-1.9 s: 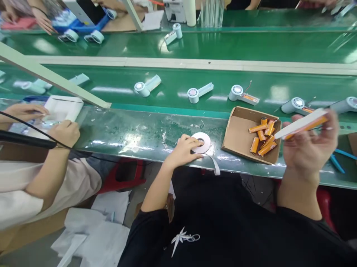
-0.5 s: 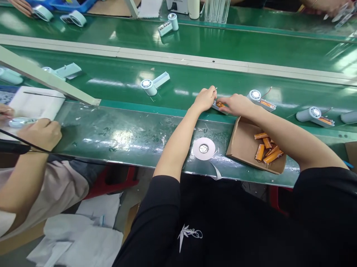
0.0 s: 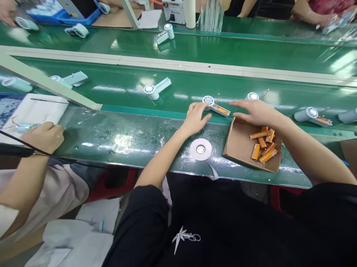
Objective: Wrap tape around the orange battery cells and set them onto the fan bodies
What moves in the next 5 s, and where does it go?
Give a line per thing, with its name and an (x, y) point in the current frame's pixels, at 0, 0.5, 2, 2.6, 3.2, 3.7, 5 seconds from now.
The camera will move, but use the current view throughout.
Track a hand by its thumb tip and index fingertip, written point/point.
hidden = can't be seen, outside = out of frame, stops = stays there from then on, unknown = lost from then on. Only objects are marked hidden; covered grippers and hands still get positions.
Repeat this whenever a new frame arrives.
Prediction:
white tape roll: (201, 149) (203, 142) (214, 166) (209, 164) (196, 148) stops
light blue fan body: (157, 89) (157, 89) (157, 89) (157, 89) (157, 89) (198, 104) (214, 110)
orange battery cell: hidden hidden (230, 158) (238, 152) (271, 138) (280, 143) (217, 111)
left hand: (208, 118)/(209, 110) (202, 155)/(205, 148) (208, 171)/(217, 170) (217, 171)/(216, 166) (201, 133)/(201, 127) (191, 108)/(193, 107) (199, 129)/(201, 117)
right hand: (231, 117)/(226, 108) (237, 165)/(231, 156) (232, 165)/(242, 164) (235, 156)/(232, 141) (269, 144)/(281, 128) (277, 145)/(288, 132) (225, 113)/(220, 108)

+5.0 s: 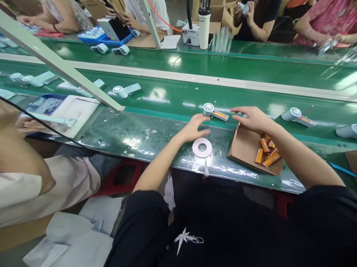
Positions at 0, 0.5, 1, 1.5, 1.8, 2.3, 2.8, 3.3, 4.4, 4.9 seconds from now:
white tape roll: (202, 148) (207, 147) (198, 152) (208, 153) (214, 158) (218, 163) (222, 156) (225, 154) (199, 153) (199, 153)
orange battery cell: hidden hidden (258, 155) (256, 156) (254, 147) (234, 154) (241, 151) (250, 144) (214, 173) (214, 165)
left hand: (206, 132)/(209, 121) (208, 156)/(206, 150) (201, 160)/(200, 157) (210, 163)/(210, 160) (211, 167)/(216, 163) (213, 165)/(221, 164) (216, 163)/(230, 159) (228, 168)/(238, 159) (216, 170)/(217, 169) (188, 114)/(186, 110)
right hand: (231, 117)/(226, 113) (215, 187)/(212, 186) (259, 149)/(259, 144) (255, 154)/(250, 154) (254, 147)/(246, 139) (235, 158)/(227, 146) (236, 155)/(233, 143) (251, 143)/(254, 131) (211, 180)/(207, 175) (213, 170)/(208, 164)

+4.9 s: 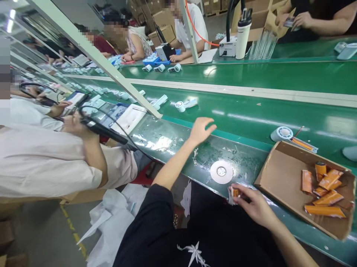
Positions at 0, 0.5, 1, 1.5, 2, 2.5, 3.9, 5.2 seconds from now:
white tape roll: (221, 171) (221, 171) (221, 171) (221, 171) (221, 171) (221, 171) (229, 165) (254, 188)
light blue fan body: (186, 105) (193, 104) (244, 129) (246, 134) (250, 137) (251, 127) (305, 142) (305, 142)
orange battery cell: (235, 193) (235, 190) (253, 216) (265, 132) (251, 139) (313, 135) stops
left hand: (214, 127)/(213, 122) (195, 109)/(193, 105) (236, 129)/(240, 131) (246, 125)/(247, 125) (251, 126)/(253, 126) (247, 130)/(248, 126) (221, 176)/(227, 172) (240, 192)/(256, 198)
right hand: (234, 197)/(229, 187) (233, 196)/(228, 187) (246, 210)/(243, 195) (255, 131)/(255, 119) (251, 139)/(253, 131) (270, 138)/(267, 129) (288, 180)/(292, 171) (281, 190)/(279, 189)

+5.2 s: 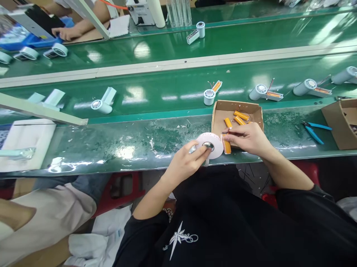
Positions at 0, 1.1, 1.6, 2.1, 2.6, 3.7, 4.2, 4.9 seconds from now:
white tape roll: (210, 145) (177, 137) stops
light blue fan body: (212, 93) (212, 93) (212, 93) (212, 93) (212, 93) (212, 93) (212, 93) (242, 91)
light blue fan body: (104, 102) (104, 102) (158, 94) (181, 100) (181, 99) (188, 100) (199, 95) (199, 95)
orange battery cell: (227, 145) (250, 118) (236, 123) (173, 86) (179, 95) hidden (218, 95) (218, 95)
left hand: (201, 154)/(212, 151) (149, 113)/(147, 113) (161, 98)/(159, 96) (181, 97)/(181, 99) (184, 92)/(184, 94) (188, 89)/(189, 91) (176, 132)/(178, 127) (175, 148)/(179, 142)
right hand: (222, 135)/(223, 136) (248, 118)/(256, 112) (237, 123)/(241, 117) (186, 95)/(183, 89) (189, 101)/(185, 98) (192, 106)/(192, 100) (253, 73)/(253, 73) (246, 74)/(247, 70)

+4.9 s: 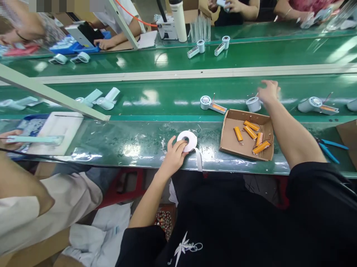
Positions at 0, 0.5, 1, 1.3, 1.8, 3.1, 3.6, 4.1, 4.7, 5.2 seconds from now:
white tape roll: (187, 141) (197, 153) (196, 151) (201, 153) (206, 153) (185, 142) stops
light blue fan body: (255, 103) (263, 101) stops
light blue fan body: (107, 99) (107, 99) (107, 99) (107, 99) (107, 99) (107, 99) (144, 91) (190, 107) (193, 107) (196, 108)
orange battery cell: (238, 133) (238, 133) (231, 142) (239, 129) (225, 148) (255, 115) hidden hidden (198, 100) (199, 107)
left hand: (184, 150)/(189, 145) (193, 160)/(198, 159) (197, 161)/(198, 157) (202, 163)/(204, 159) (200, 162)/(213, 158) (139, 101)/(133, 98) (154, 97)/(151, 95) (185, 108)/(185, 105) (196, 104)/(197, 105) (198, 99)/(199, 99)
right hand: (259, 87)/(260, 84) (209, 191)/(220, 196) (225, 140)/(227, 137) (236, 131)/(238, 128) (219, 156)/(216, 145) (256, 123)/(272, 114) unknown

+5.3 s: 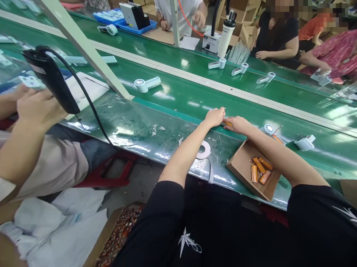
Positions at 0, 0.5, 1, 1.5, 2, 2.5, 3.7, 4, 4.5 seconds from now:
white tape roll: (203, 149) (203, 149) (203, 149) (202, 151) (214, 157) (195, 160) (227, 179) (227, 176) (237, 184)
light blue fan body: (224, 122) (228, 121) (231, 124) (242, 127) stops
orange battery cell: (228, 124) (231, 121) (236, 124) (255, 132) stops
orange battery cell: hidden (255, 174) (255, 174) (255, 174) (255, 174) (252, 174) (250, 179) (242, 179) (261, 167)
left hand: (223, 113)/(223, 112) (226, 112)/(224, 112) (227, 113)/(226, 113) (200, 156)/(204, 150) (204, 166)/(207, 162) (193, 168)/(195, 163) (214, 185)/(228, 184) (216, 181)/(230, 182) (230, 193)/(241, 194)
right hand: (224, 126)/(221, 121) (226, 121)/(224, 121) (229, 121)/(231, 126) (268, 166)/(263, 166) (221, 190)/(219, 196) (250, 167)/(254, 165) (244, 181)/(246, 170) (240, 188)/(238, 173) (263, 166)/(266, 152)

